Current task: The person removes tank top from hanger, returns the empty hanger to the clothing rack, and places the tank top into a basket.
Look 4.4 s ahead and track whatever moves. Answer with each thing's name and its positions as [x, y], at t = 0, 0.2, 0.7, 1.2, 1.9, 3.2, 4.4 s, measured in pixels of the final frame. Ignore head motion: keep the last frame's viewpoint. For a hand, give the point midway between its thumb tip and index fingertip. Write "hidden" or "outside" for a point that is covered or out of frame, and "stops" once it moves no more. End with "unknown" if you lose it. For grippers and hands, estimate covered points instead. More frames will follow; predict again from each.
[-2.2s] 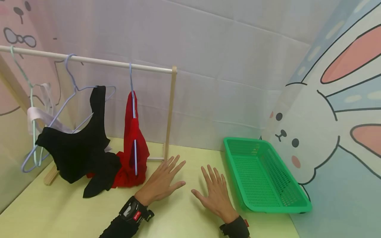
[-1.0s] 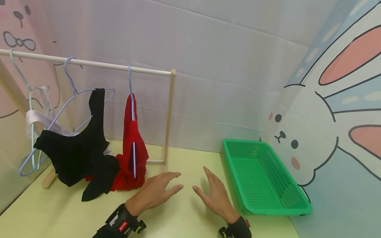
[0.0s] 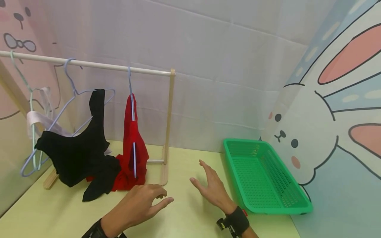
left hand: [170, 200] [169, 203] [165, 212] [161, 209] [151, 195] [131, 155] [124, 130]
right hand: [195, 169] [195, 168] [193, 166] [193, 163] [187, 159] [182, 152] [178, 147]

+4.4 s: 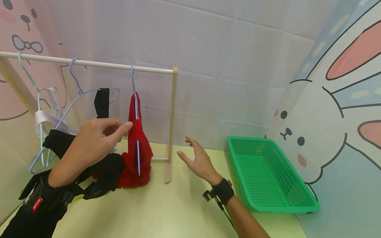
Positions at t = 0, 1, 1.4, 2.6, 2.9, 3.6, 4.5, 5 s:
left hand: [128, 129] [130, 116] [132, 113] [137, 108] [138, 107] [140, 106] stops
right hand: [182, 145] [178, 140] [175, 137] [171, 132] [170, 131] [167, 131] stops

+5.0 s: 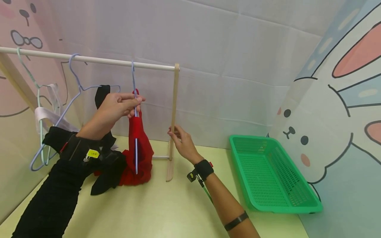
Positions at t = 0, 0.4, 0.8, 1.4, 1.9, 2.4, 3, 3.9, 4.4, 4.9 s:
lavender clothes hanger: [136, 117] [136, 117] [135, 117] [135, 116] [135, 116] [136, 114] [135, 115] [133, 117] [131, 121] [128, 124]

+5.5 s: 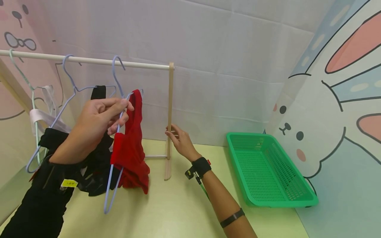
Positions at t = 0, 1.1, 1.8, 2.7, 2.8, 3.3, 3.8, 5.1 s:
red tank top: [130, 154] [127, 161] [126, 167] [128, 174] [128, 174] [128, 177] [129, 179] [128, 183]
lavender clothes hanger: [120, 130] [116, 141] [115, 150] [117, 160] [117, 161] [117, 166] [117, 168] [115, 172]
left hand: [128, 108] [125, 118] [125, 125] [128, 135] [128, 135] [128, 139] [129, 142] [126, 147]
right hand: [165, 131] [165, 131] [165, 131] [165, 131] [165, 131] [165, 131] [165, 130] [168, 122]

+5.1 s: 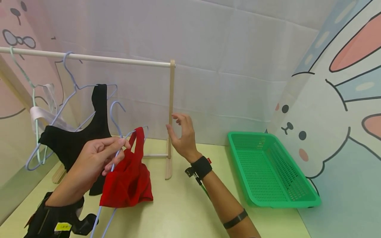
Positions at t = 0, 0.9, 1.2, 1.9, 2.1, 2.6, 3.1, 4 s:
lavender clothes hanger: [115, 171] [113, 173] [114, 176] [115, 176] [115, 176] [115, 177] stops
left hand: [126, 145] [125, 148] [126, 149] [127, 150] [127, 150] [127, 152] [127, 153] [126, 156]
right hand: [168, 121] [136, 134] [137, 132] [138, 135] [138, 135] stops

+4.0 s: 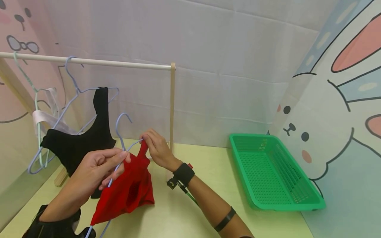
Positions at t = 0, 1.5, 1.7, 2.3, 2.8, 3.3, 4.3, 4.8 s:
left hand: [127, 159] [124, 162] [123, 162] [121, 164] [122, 166] stops

